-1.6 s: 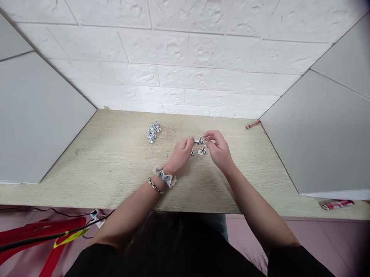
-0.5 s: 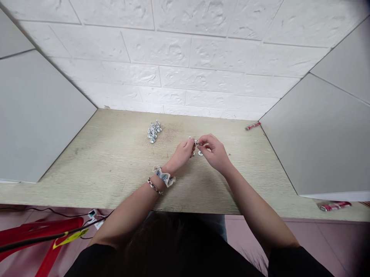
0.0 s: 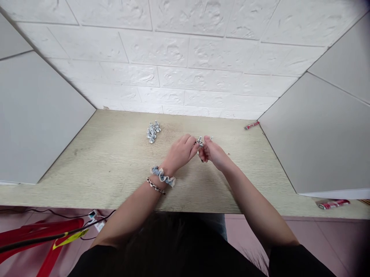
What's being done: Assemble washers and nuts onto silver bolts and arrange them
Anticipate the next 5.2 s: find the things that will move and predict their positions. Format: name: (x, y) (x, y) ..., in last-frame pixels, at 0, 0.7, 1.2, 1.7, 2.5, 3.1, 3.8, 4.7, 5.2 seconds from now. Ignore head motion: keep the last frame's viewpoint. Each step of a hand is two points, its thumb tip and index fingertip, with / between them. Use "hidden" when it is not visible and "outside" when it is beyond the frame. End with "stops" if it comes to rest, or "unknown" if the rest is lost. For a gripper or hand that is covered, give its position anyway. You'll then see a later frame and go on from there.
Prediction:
left hand: (198, 144)/(195, 147) (194, 138)/(193, 150) (191, 137)/(191, 149) (195, 140)/(193, 150) (195, 141)/(194, 148) (195, 139)/(195, 152) (196, 141)/(199, 146) (197, 141)/(200, 141) (197, 138)/(199, 141)
right hand: (205, 134)/(201, 153) (196, 143)/(199, 145) (201, 144)/(202, 135) (200, 137)/(200, 152) (203, 146)/(198, 139) (199, 140)/(203, 151) (198, 144)/(195, 143) (202, 140)/(198, 139) (203, 138)/(199, 139)

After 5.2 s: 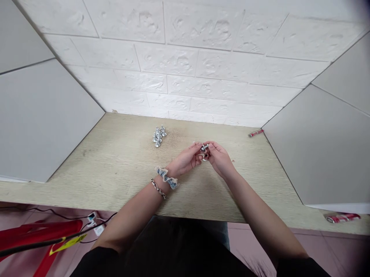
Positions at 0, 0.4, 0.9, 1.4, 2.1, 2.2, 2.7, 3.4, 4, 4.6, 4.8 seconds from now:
silver bolt: (205, 147) (207, 146) (209, 153) (205, 147) (208, 151) (208, 152) (211, 155) (208, 151) (213, 157) (209, 155) (209, 153)
flat silver washer: (203, 148) (205, 147) (208, 155) (203, 148) (206, 152) (207, 152) (209, 155) (207, 151) (211, 159) (208, 156) (207, 154)
silver nut: (203, 148) (205, 147) (208, 154) (204, 147) (207, 151) (207, 152) (210, 155) (207, 151) (212, 158) (208, 156) (208, 154)
left hand: (203, 143)/(205, 147) (204, 146)/(206, 145) (209, 154)/(212, 152) (203, 147)/(206, 146) (213, 163)/(216, 162) (212, 163)/(216, 162) (210, 155)/(213, 155) (207, 149)/(210, 150) (211, 158)/(216, 158) (211, 156)/(213, 157) (209, 154)/(212, 153)
right hand: (209, 143)/(205, 145) (209, 144)/(206, 144) (205, 143)/(210, 158) (209, 144)/(205, 150) (210, 141)/(214, 160) (206, 144)/(213, 162) (207, 145)/(207, 155) (211, 153)/(213, 151) (212, 140)/(215, 159) (207, 145)/(206, 156) (210, 146)/(206, 153)

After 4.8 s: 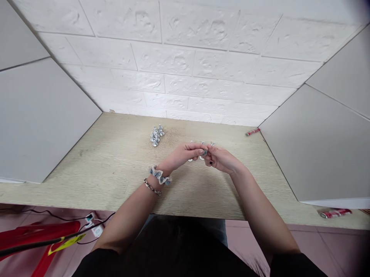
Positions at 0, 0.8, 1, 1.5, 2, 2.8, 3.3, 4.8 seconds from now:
silver bolt: (206, 152) (206, 149) (208, 154) (209, 157) (212, 146) (210, 143) (205, 144) (204, 147)
flat silver washer: (204, 152) (204, 150) (207, 156) (207, 158) (197, 142) (179, 150) hidden hidden
silver nut: (205, 152) (205, 150) (207, 156) (208, 157) (197, 143) hidden hidden hidden
left hand: (206, 152)/(209, 151) (204, 149)/(207, 149) (209, 155)/(211, 155) (209, 158)/(212, 160) (196, 140)/(199, 138) (181, 153)/(183, 151) unknown
right hand: (207, 145)/(203, 152) (209, 148)/(208, 144) (210, 137)/(211, 154) (204, 144)/(206, 159) (210, 138)/(212, 149) (211, 139)/(210, 146) (206, 142)/(205, 147) (205, 144)/(205, 146)

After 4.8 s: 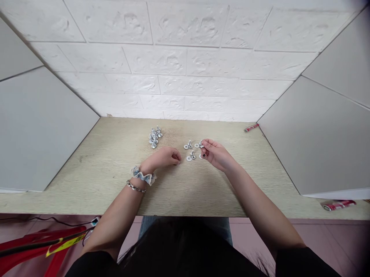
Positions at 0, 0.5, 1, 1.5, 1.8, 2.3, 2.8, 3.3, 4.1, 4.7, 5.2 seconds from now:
silver bolt: (202, 146) (196, 150) (191, 156) (184, 156) (181, 157) (176, 157) (179, 157) stops
left hand: (179, 163)/(181, 163) (186, 158)/(185, 158) (192, 159)/(193, 159) (176, 153)/(177, 156) (178, 156)/(178, 156) (177, 164)/(177, 157) (177, 162)/(181, 157) (180, 164)/(183, 155) (181, 161)/(180, 157) stops
right hand: (203, 143)/(203, 145) (197, 151)/(198, 150) (191, 157)/(193, 156) (189, 161)/(189, 160) (189, 162)/(188, 162) (189, 164)/(186, 164) (185, 171)/(179, 163) (185, 169)/(180, 164) (185, 169)/(180, 161) stops

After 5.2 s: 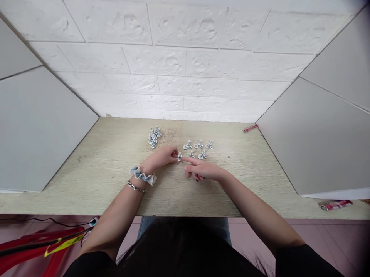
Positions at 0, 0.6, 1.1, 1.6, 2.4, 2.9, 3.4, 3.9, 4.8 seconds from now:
silver bolt with washer and nut: (153, 145) (153, 145) hidden hidden hidden hidden hidden hidden (170, 139)
left hand: (177, 161)/(177, 157) (179, 162)/(181, 159) (170, 148)/(169, 147) (154, 140)/(153, 137) (143, 143)/(143, 140) (139, 145)/(143, 141) (139, 145)/(141, 140) (136, 146)/(140, 145) (171, 139)/(171, 138)
right hand: (184, 169)/(180, 160) (184, 167)/(179, 160) (184, 168)/(179, 160) (183, 169)/(178, 167) (184, 170)/(178, 169) (183, 170)/(178, 169) (184, 170)/(178, 169) (184, 170)/(178, 169) (183, 166)/(191, 172)

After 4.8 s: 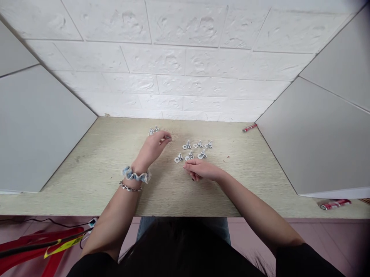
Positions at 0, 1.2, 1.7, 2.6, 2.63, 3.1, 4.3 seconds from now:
silver bolt with washer and nut: (170, 138) (188, 152) (193, 156) (190, 154) (191, 154) (190, 156) (189, 157)
left hand: (171, 139)/(171, 138) (190, 155)/(189, 156) (194, 152)/(188, 164) (192, 150)/(187, 160) (192, 151)/(187, 161) (192, 152)/(186, 162) (193, 154)/(187, 162)
right hand: (182, 166)/(191, 172) (191, 150)/(191, 161) (193, 152)/(195, 160) (188, 159)/(190, 157) (189, 158)/(190, 158) (189, 156)/(191, 158) (189, 156)/(190, 154)

